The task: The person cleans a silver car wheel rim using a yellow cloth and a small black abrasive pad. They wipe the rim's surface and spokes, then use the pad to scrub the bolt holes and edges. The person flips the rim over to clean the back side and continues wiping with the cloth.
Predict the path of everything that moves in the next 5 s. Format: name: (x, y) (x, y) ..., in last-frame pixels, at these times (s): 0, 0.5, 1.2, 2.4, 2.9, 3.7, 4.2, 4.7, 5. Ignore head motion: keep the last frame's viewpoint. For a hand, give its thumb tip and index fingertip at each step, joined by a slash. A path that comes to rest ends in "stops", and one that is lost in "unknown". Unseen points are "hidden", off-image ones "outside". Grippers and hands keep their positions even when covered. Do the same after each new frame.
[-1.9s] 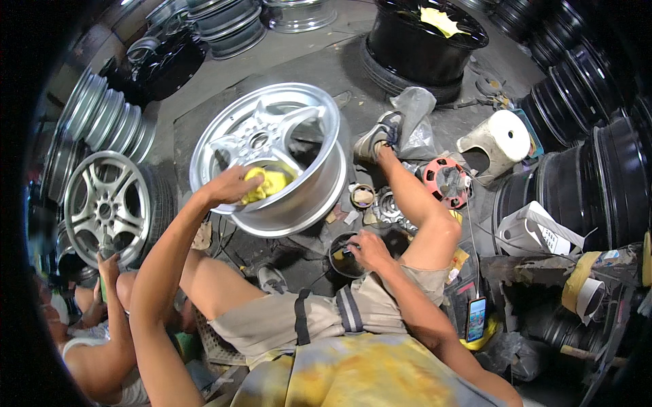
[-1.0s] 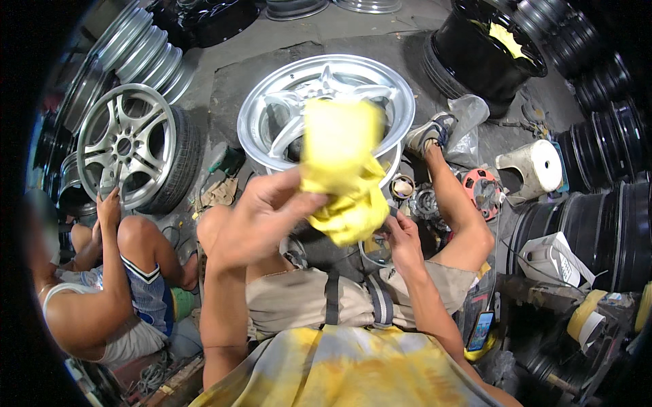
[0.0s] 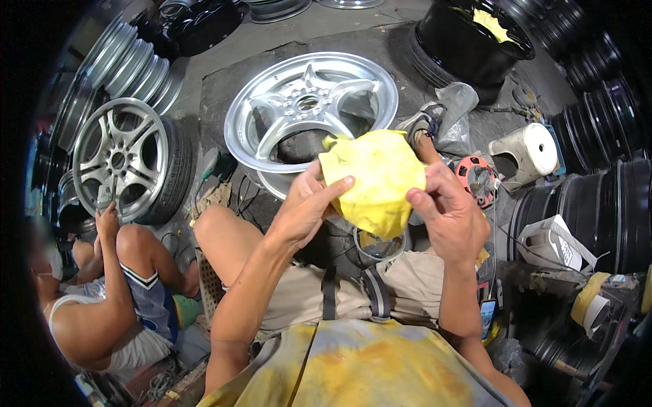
yellow cloth: (374, 183) (373, 192) (401, 196) (236, 148) (230, 133) (221, 112) (227, 153) (221, 152) (211, 152)
small round bucket: (380, 242) (380, 242) (380, 242) (380, 242) (380, 242) (382, 240) (325, 237) (352, 239) (396, 249)
left hand: (346, 167)/(347, 155) (353, 221)/(351, 182) (407, 233)/(404, 203) (240, 103)/(235, 113) (236, 98)/(227, 107) (240, 105)/(224, 114) (239, 111)/(224, 113) (237, 108)/(224, 114) (231, 110)/(219, 116)
right hand: (407, 194)/(419, 199) (410, 208)/(419, 209) (402, 212)/(401, 201) (340, 191)/(332, 184) (350, 209)/(346, 198) (398, 232)/(401, 229) (350, 234)/(353, 237) (371, 224)/(374, 223) (411, 231)/(405, 228)

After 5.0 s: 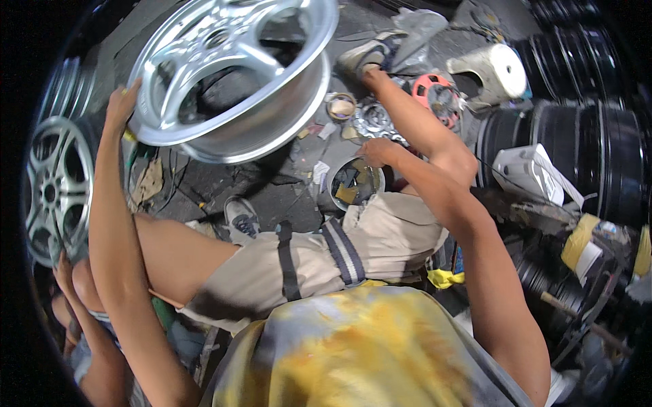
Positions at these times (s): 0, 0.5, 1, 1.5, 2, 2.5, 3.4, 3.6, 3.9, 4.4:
yellow cloth: (129, 133) (121, 136) (132, 136) (136, 132) (112, 95) (234, 267) (282, 203) (298, 205) (275, 210) (269, 211)
metal can with red label: (416, 155) (425, 155) (432, 155) (439, 147) (500, 101) (385, 106) (313, 146) stops
left hand: (140, 78)/(130, 90) (129, 78)/(124, 95) (135, 79)/(130, 95) (137, 74)/(134, 90) (115, 60)/(99, 60) (281, 269)/(302, 249) (283, 207)/(277, 198) (302, 209)/(295, 200) (282, 214)/(275, 205) (272, 215)/(270, 205)
right hand: (368, 161)/(361, 157) (348, 118)/(352, 114) (434, 141)/(438, 135) (445, 149)/(453, 128) (509, 126)/(529, 74) (439, 137)/(404, 51) (370, 108)/(380, 92) (487, 106)/(490, 106) (394, 149)/(401, 149) (389, 155)/(395, 155)

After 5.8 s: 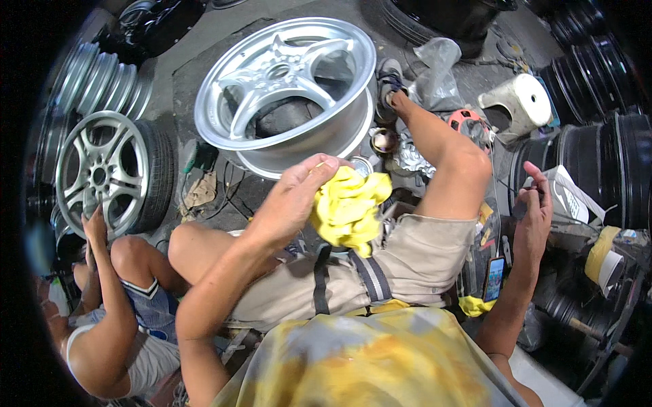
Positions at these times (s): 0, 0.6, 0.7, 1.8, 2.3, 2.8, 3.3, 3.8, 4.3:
yellow cloth: (349, 209) (347, 191) (330, 184) (248, 154) (202, 128) (205, 119) (211, 99) (212, 100) (218, 91)
small black abrasive pad: (521, 207) (368, 215) (360, 217) (396, 183) (376, 198) (328, 214) (325, 215) (359, 180) (319, 196)
bright silver wheel rim: (285, 92) (285, 92) (285, 92) (308, 120) (312, 123) (320, 120) (321, 123) (322, 123) (326, 119)
left hand: (338, 163)/(354, 173) (356, 174)/(351, 181) (335, 150)/(327, 160) (267, 142)/(254, 140) (202, 98)/(195, 102) (215, 89)/(202, 98) (219, 81)/(215, 97) (220, 84)/(214, 98) (225, 76)/(224, 92)
right hand: (519, 189)/(519, 172) (372, 214)/(357, 199) (379, 211)/(365, 198) (406, 198)/(393, 183) (386, 206)/(380, 197) (346, 230)/(333, 220) (331, 219)/(325, 206) (360, 189)/(361, 182) (325, 213)/(323, 203)

